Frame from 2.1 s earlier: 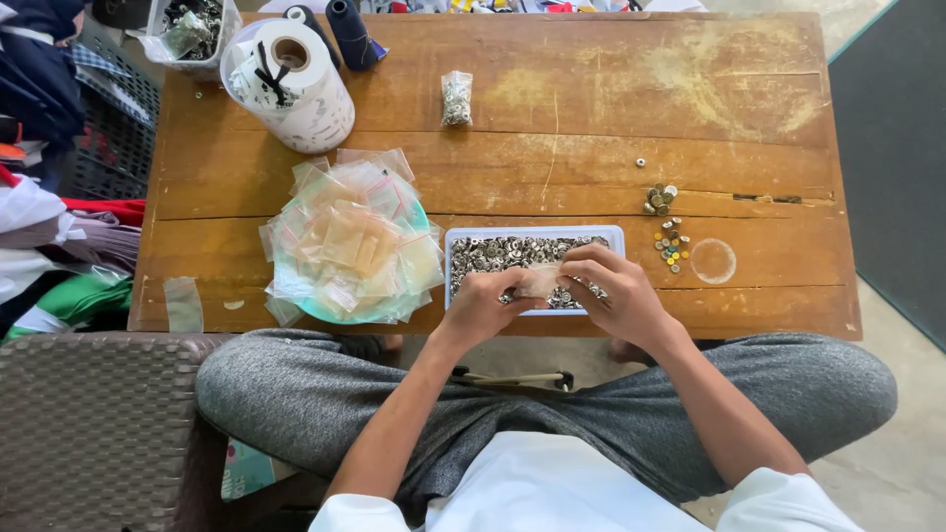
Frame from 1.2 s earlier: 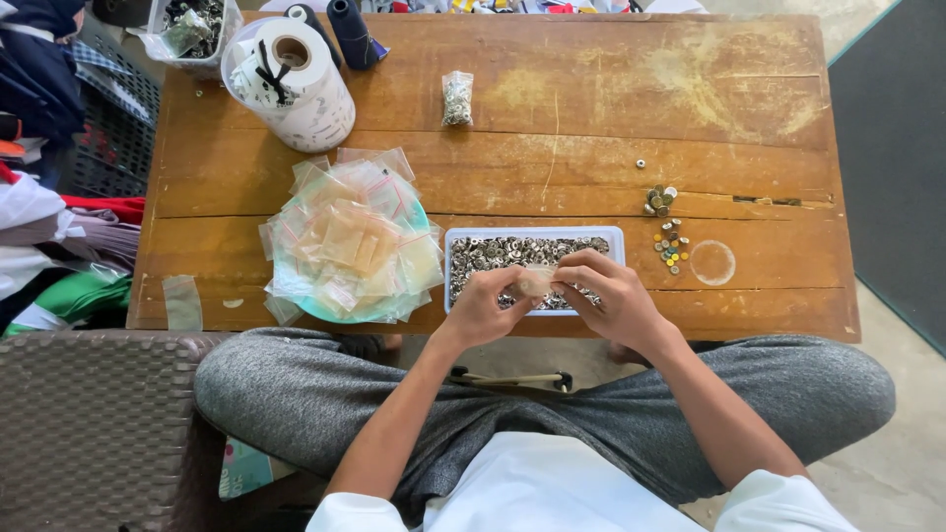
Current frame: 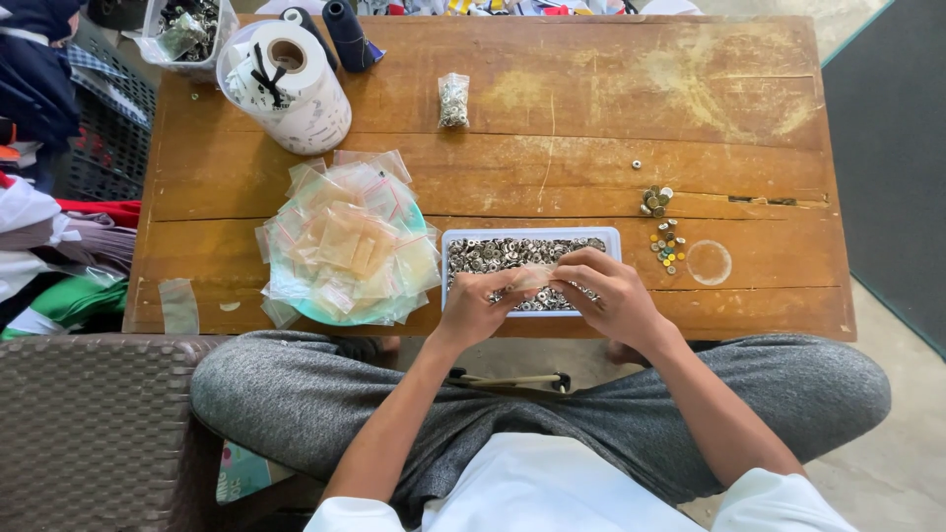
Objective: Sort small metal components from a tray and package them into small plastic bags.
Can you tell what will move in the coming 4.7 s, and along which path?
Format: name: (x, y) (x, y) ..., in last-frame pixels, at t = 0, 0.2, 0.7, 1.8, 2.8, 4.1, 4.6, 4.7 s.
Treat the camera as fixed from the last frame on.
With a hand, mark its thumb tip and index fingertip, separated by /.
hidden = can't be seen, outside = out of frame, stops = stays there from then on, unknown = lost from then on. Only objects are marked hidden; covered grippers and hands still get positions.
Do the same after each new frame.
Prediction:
small clear plastic zip bag: (532, 279) (531, 277) (524, 286) (509, 285) (510, 287) (510, 286) (524, 297) (525, 297)
left hand: (532, 290)/(534, 276) (530, 288)/(538, 265) (547, 309)/(543, 263) (538, 296)/(529, 265) (537, 293)/(531, 267) (533, 290)/(532, 270) (552, 311)/(544, 278) (553, 312)/(545, 279)
right hand: (558, 279)/(551, 278) (556, 282)/(547, 280) (546, 289)/(540, 289) (556, 278)/(546, 272) (555, 283)/(551, 277) (550, 280)/(538, 275) (544, 292)/(548, 289) (541, 294)/(541, 292)

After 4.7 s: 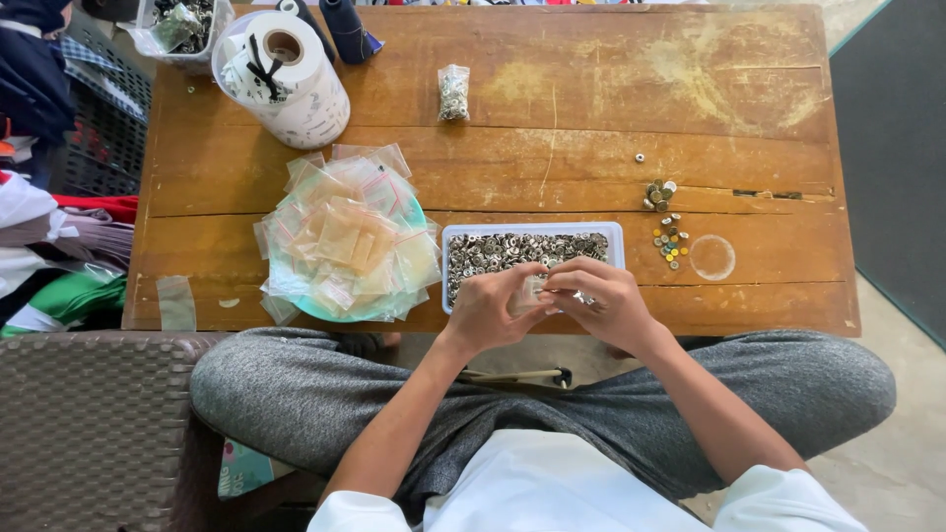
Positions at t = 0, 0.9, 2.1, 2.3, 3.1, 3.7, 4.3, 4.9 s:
small clear plastic zip bag: (528, 293) (530, 274) (509, 271) (512, 272) (522, 281) (534, 280) stops
left hand: (556, 309)/(547, 275) (544, 296)/(530, 274) (528, 272)/(522, 264) (533, 275)/(530, 266) (546, 286)/(545, 274) (547, 302)/(536, 278) (548, 310)/(534, 293) (552, 300)/(527, 303)
right hand: (544, 290)/(544, 288) (569, 262)/(566, 228) (551, 282)/(554, 271) (558, 262)/(555, 256) (546, 277)/(541, 273) (555, 280)/(553, 277) stops

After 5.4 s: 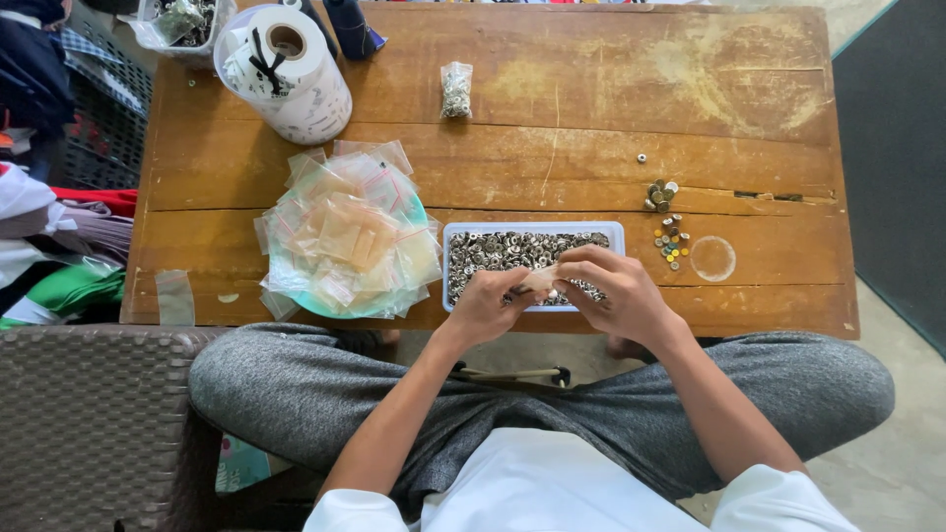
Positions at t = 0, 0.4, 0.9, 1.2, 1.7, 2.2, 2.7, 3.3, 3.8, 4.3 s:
small clear plastic zip bag: (540, 279) (540, 281) (539, 282) (540, 280) (542, 277) (546, 274) (530, 278) (513, 272) (517, 276) (534, 281)
left hand: (546, 296)/(531, 298) (543, 298)/(548, 272) (546, 299)/(533, 289) (552, 298)/(535, 290) (542, 295)/(535, 277) (552, 298)/(544, 260) (549, 294)/(544, 252) (538, 283)/(538, 249) (539, 284)/(539, 254) (554, 295)/(550, 261)
right hand: (562, 281)/(555, 279) (564, 277)/(553, 275) (564, 276)/(557, 275) (564, 275)/(556, 272) (565, 275)/(559, 274) (556, 286)/(545, 270) (556, 290)/(544, 279) (558, 290)/(553, 286) (559, 280)/(557, 278) (553, 267)/(547, 259)

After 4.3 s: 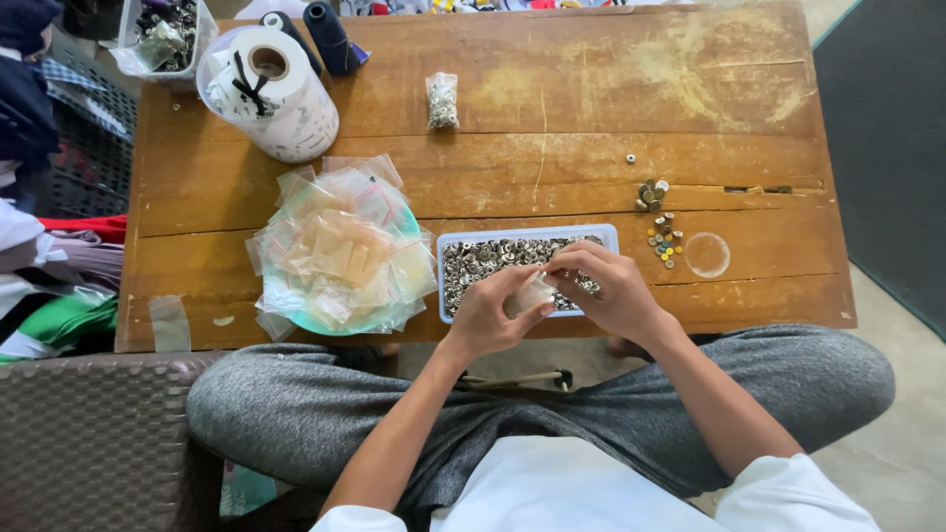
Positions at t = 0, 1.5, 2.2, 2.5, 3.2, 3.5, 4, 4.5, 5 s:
small clear plastic zip bag: (532, 293) (513, 285) (519, 286) (517, 288) (520, 294) (526, 295) stops
left hand: (553, 306)/(547, 272) (534, 290)/(535, 272) (541, 294)/(544, 274) (541, 300)/(538, 268) (549, 307)/(547, 275) (547, 312)/(545, 280) (546, 305)/(543, 264) (538, 303)/(533, 286) (545, 315)/(532, 298)
right hand: (550, 279)/(544, 271) (556, 275)/(557, 269) (557, 269)/(549, 264) (556, 292)/(557, 292) (549, 284)/(541, 282) (545, 287)/(538, 287) (548, 285)/(539, 282) (554, 280)/(546, 278) (557, 280)/(546, 280)

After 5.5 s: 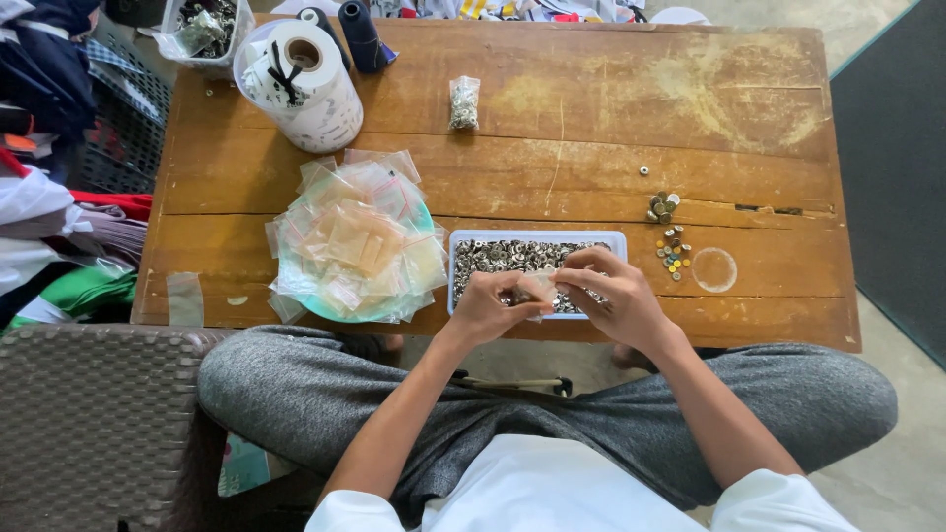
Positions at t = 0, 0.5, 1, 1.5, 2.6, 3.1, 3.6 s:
small clear plastic zip bag: (537, 287) (528, 276) (510, 275) (517, 282) (524, 284) (526, 275) (543, 284)
left hand: (555, 309)/(533, 302) (547, 305)/(532, 281) (536, 285)/(525, 257) (546, 294)/(537, 261) (547, 292)/(539, 280) (540, 299)/(540, 251) (552, 308)/(547, 274)
right hand: (563, 283)/(553, 280) (574, 265)/(561, 248) (562, 290)/(561, 287) (565, 273)/(555, 270) (558, 292)/(553, 282) (559, 290)/(566, 281) (565, 271)/(561, 268)

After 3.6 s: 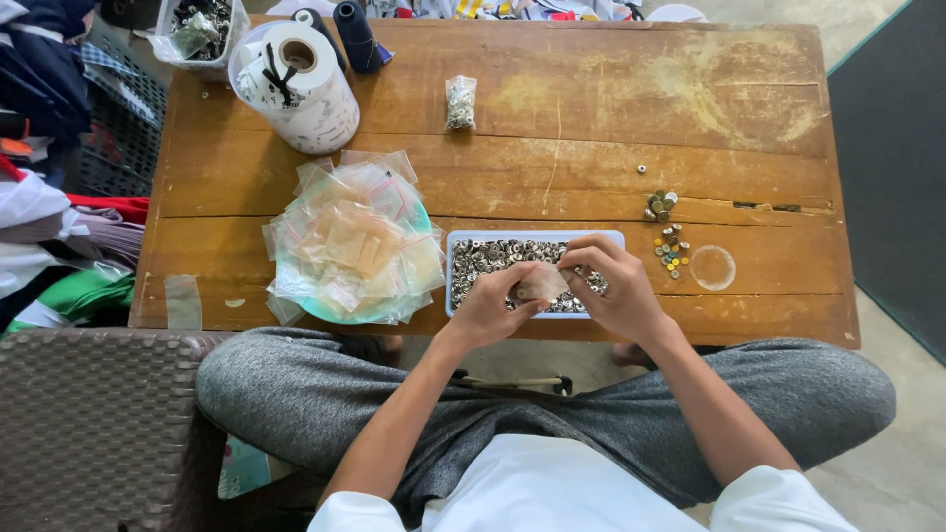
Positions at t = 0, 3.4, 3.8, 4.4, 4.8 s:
small clear plastic zip bag: (541, 282) (521, 282) stops
left hand: (550, 306)/(545, 272) (545, 288)/(536, 287) (544, 292)/(534, 289) (550, 289)/(534, 293) (539, 291)/(536, 291)
right hand: (563, 269)/(559, 266) (930, 453)/(912, 457) (908, 437)/(894, 445) (901, 394)/(894, 405) (920, 293)/(905, 304)

